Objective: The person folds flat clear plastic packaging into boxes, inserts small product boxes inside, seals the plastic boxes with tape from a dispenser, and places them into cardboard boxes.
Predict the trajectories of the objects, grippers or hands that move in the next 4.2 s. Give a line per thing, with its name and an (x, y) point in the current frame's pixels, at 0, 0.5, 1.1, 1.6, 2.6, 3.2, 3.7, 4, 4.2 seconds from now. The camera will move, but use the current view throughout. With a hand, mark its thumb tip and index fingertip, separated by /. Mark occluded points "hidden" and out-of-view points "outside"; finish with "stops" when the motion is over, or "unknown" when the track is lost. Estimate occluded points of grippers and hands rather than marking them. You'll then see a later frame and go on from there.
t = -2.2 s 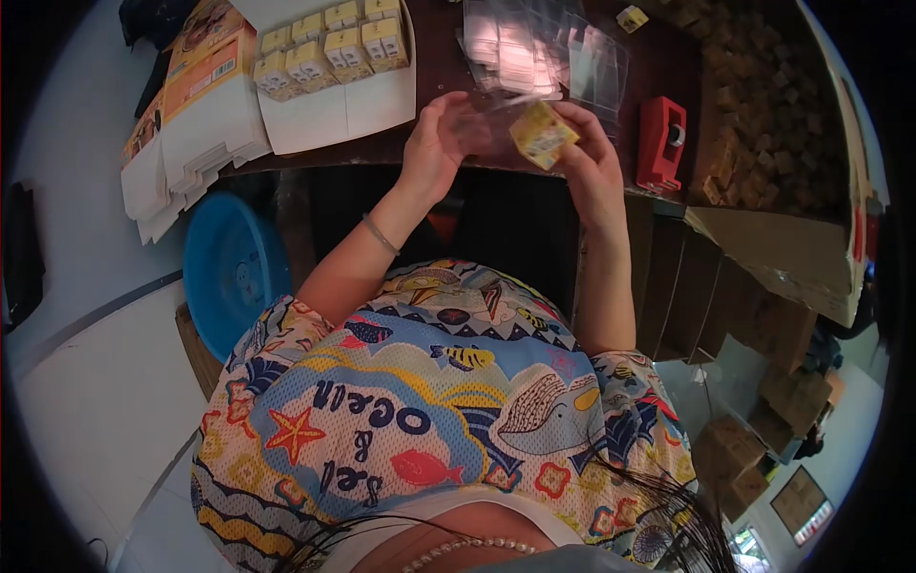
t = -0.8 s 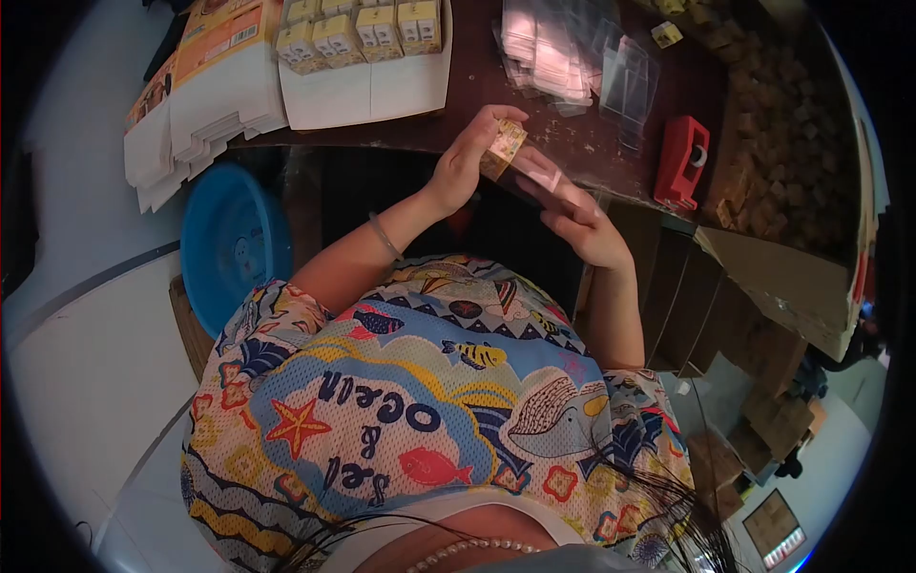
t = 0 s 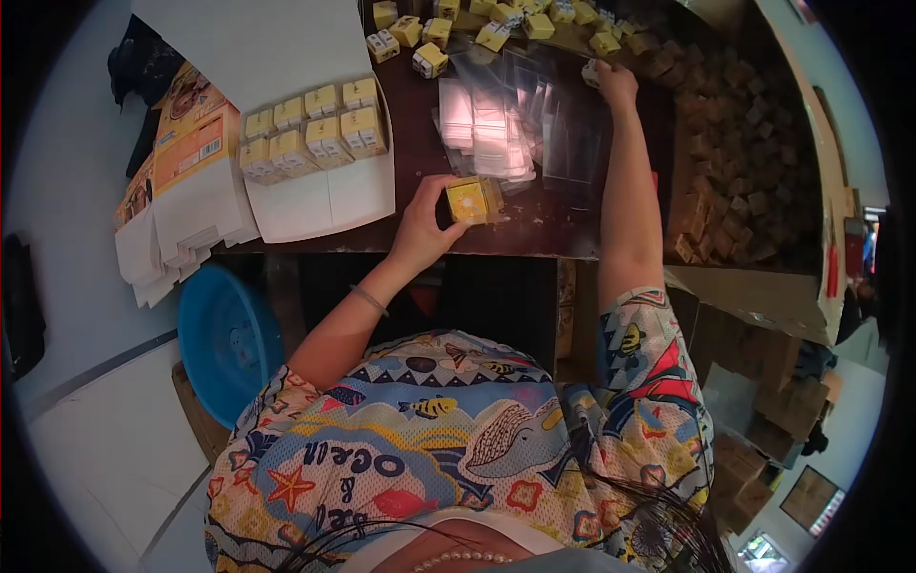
clear plastic box: (475, 201) (462, 200) (458, 198) (460, 206) (456, 210) (459, 240) (458, 241) (457, 233) (462, 216)
small yellow product box: (468, 202) (457, 202) (449, 204) hidden hidden hidden hidden hidden hidden
small yellow and white carton: (594, 72) (502, 197) (455, 199) (457, 204) (453, 211) (459, 241) (457, 242) (457, 234) (462, 216)
left hand: (468, 219)/(456, 182) (458, 221)/(447, 184) (458, 226)/(448, 187) (454, 223)/(451, 182) (444, 205)/(454, 174) (463, 263)/(468, 207) (458, 264)/(468, 212) (460, 259)/(465, 206) (480, 242)/(460, 191)
right hand: (595, 60)/(605, 66) (501, 211)/(510, 181) (463, 215)/(457, 177) (469, 186)/(460, 177) (461, 197)/(454, 186) (457, 223)/(456, 213) (462, 233)/(461, 222) (453, 217)/(458, 205) (443, 225)/(463, 197)

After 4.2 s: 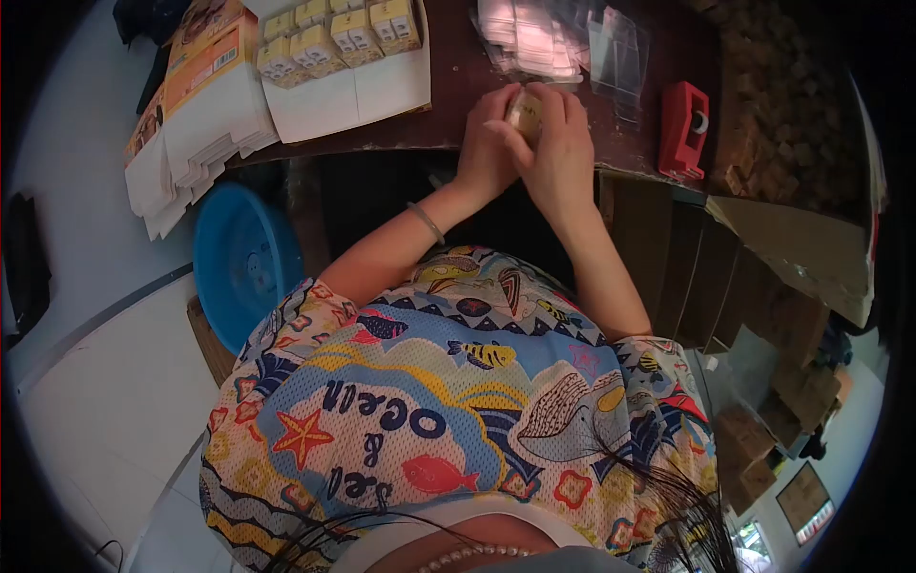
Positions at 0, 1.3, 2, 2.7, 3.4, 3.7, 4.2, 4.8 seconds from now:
clear plastic box: (527, 115) (662, 144) (625, 131) (622, 121) (660, 143) (640, 130) (578, 139) (315, 83)
small yellow product box: hidden hidden hidden (625, 121) (661, 140) (642, 130) (585, 156) hidden
small yellow and white carton: (528, 112) (663, 143) (625, 131) hidden hidden hidden (573, 121) (409, 82)
left hand: (544, 148)/(523, 87) (664, 169)/(680, 143) (637, 123)/(649, 117) (633, 139)/(650, 106) (668, 158)/(682, 141) (652, 135)/(664, 120) (558, 103)/(587, 115) (296, 114)/(281, 100)
right hand: (505, 121)/(532, 90) (698, 182)/(690, 182) (634, 152)/(625, 154) (649, 155)/(688, 123) (663, 183)/(653, 188) (650, 161)/(636, 161) (576, 178)/(602, 140) (321, 95)/(299, 75)

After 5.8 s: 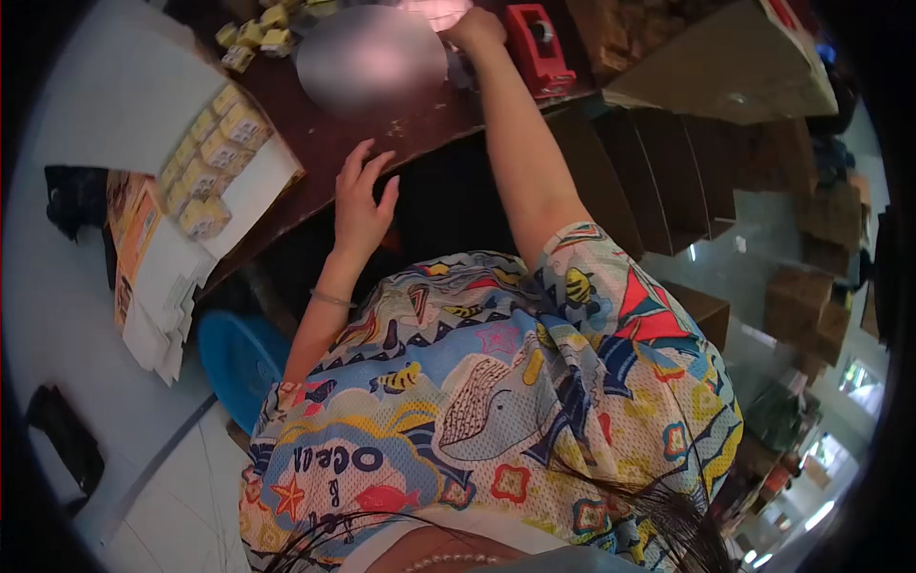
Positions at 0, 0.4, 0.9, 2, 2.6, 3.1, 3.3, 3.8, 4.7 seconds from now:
clear plastic box: (449, 17) (367, 173) (393, 194) (394, 253) (380, 221) (373, 203) (371, 200) (358, 147) (378, 164)
left hand: (395, 181)/(391, 155) (368, 150)/(370, 108) (385, 204)/(418, 164) (393, 224)/(408, 211) (411, 241)/(395, 191) (409, 224)/(390, 179) (403, 224)/(390, 182) (360, 164)/(336, 121) (316, 138)/(357, 133)
right hand: (430, 40)/(463, 25) (372, 161)/(376, 140) (412, 177)/(413, 173) (381, 221)/(370, 214) (402, 218)/(375, 202) (398, 200)/(374, 186) (397, 201)/(374, 190) (378, 160)/(343, 97) outside

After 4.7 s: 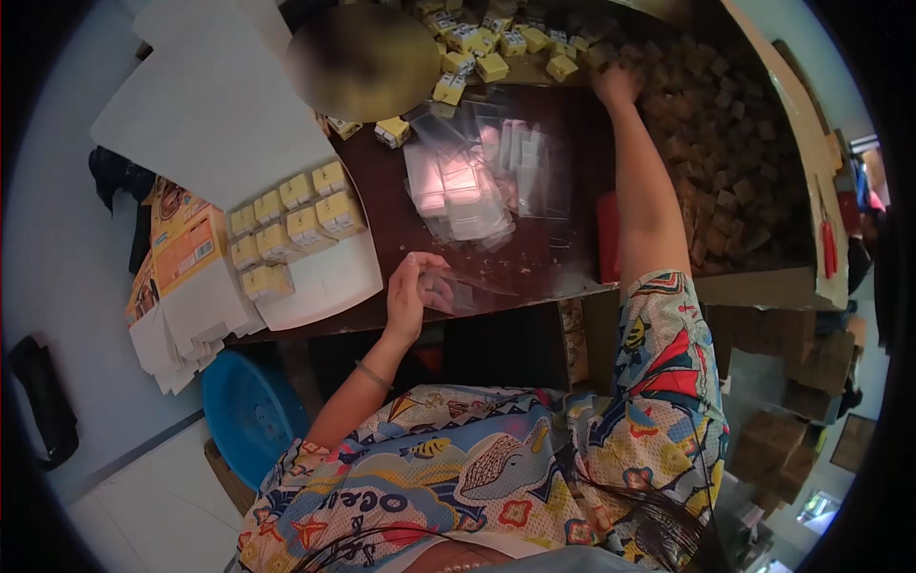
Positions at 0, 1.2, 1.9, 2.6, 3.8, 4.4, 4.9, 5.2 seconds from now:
clear plastic box: (448, 291) (412, 257) (403, 278) (427, 275) (444, 261) (446, 261) (455, 261) (453, 259)
small yellow product box: hidden (475, 240) (436, 260) (440, 275) (441, 263) (442, 262) stops
small yellow and white carton: hidden hidden hidden hidden (518, 89) (509, 80) (504, 108) (492, 177)
left hand: (408, 255)/(437, 262) (369, 250)/(395, 252) (366, 266)/(383, 257) (374, 267)/(393, 254) (452, 281)/(437, 248) (454, 279)/(435, 245) (459, 282)/(442, 245) (459, 282)/(444, 247)
right hand: (592, 66)/(615, 59) (467, 264)/(480, 219) (437, 275)/(448, 231) (445, 303)/(455, 252) (494, 171)/(496, 151) (512, 85)/(517, 86) (492, 100)/(503, 93) (495, 173)/(498, 157)

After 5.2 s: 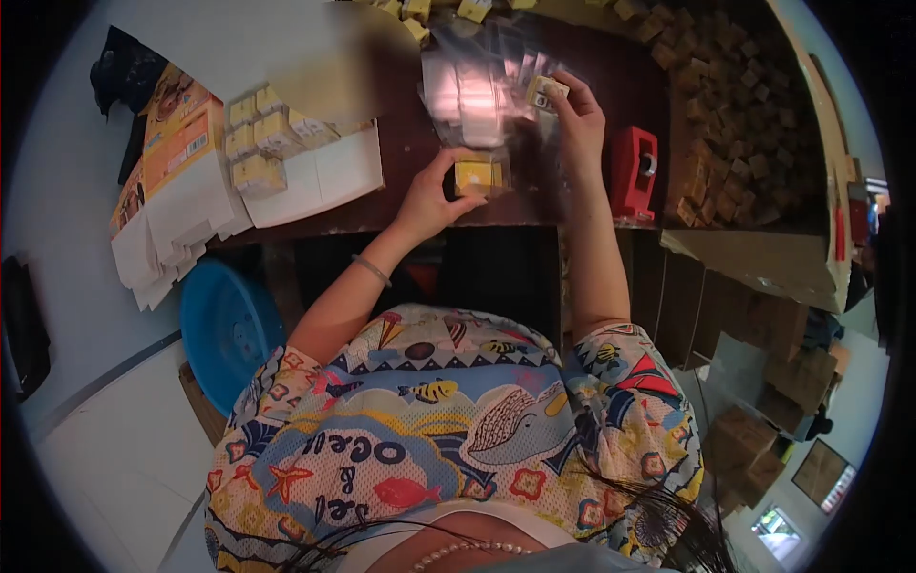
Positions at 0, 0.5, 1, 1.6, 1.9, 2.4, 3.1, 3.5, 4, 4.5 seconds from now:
clear plastic box: (481, 175) (477, 174) (477, 178) (473, 183) (468, 180) (471, 189) (529, 182) (595, 204) (596, 196) (554, 184)
small yellow and white carton: (547, 93) (524, 158) (475, 180) (468, 181) (462, 179) (470, 192) (533, 184) (598, 206) (599, 196) (556, 185)
strip of clear tape: hidden hidden hidden hidden hidden hidden hidden hidden (622, 223) (578, 214)
left hand: (482, 201)/(472, 159) (478, 196)/(467, 156) (480, 203)/(472, 157) (482, 177)/(492, 156) (479, 180)/(487, 159) (476, 215)/(475, 164) (537, 201)/(548, 169) (598, 225)/(609, 203) (601, 215)/(610, 194) (563, 184)/(578, 163)
right hand: (547, 90)/(552, 74) (513, 160)/(523, 126) (484, 177)/(497, 134) (503, 201)/(505, 184) (474, 184)/(468, 166) (470, 176)/(470, 161) (545, 204)/(553, 163) (640, 202)/(634, 203) (623, 222)/(617, 228) (579, 229)/(572, 233)

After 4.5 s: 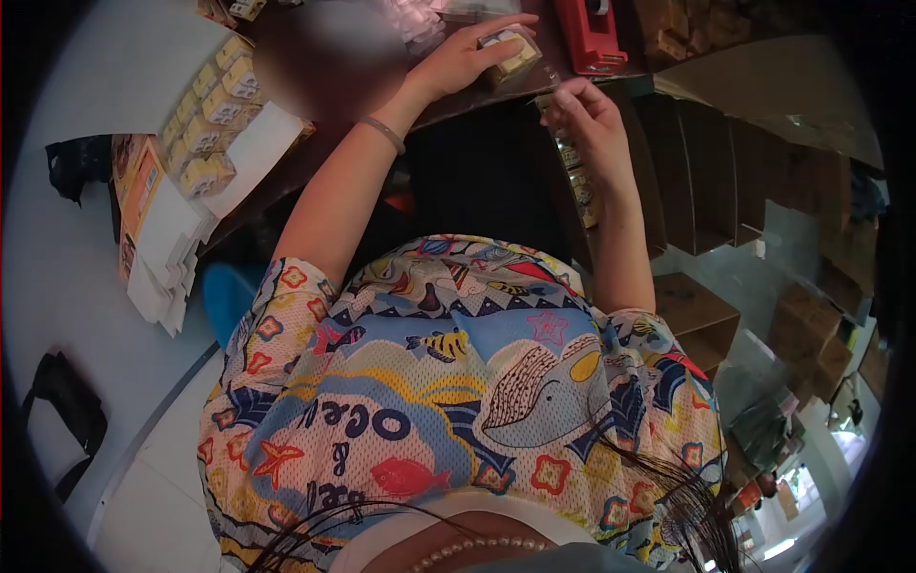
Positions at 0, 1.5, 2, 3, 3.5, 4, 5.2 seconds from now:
clear plastic box: (511, 53) (519, 62) (515, 59) (513, 57) (524, 56) (526, 52) (537, 49)
strip of clear tape: (552, 77) (542, 84) (525, 113) (529, 76) (530, 71) hidden hidden
left hand: (520, 49)/(534, 24) (524, 42)/(531, 34) (519, 132)/(526, 104) (517, 66)/(527, 52) (526, 65)/(532, 54) (528, 55)/(535, 15) (545, 63)/(566, 25)
right hand: (558, 94)/(553, 101) (550, 87)/(545, 88) (529, 109)/(515, 114) (522, 86)/(518, 88) (532, 81)/(523, 85) (516, 74)/(527, 77) (622, 45)/(633, 28)

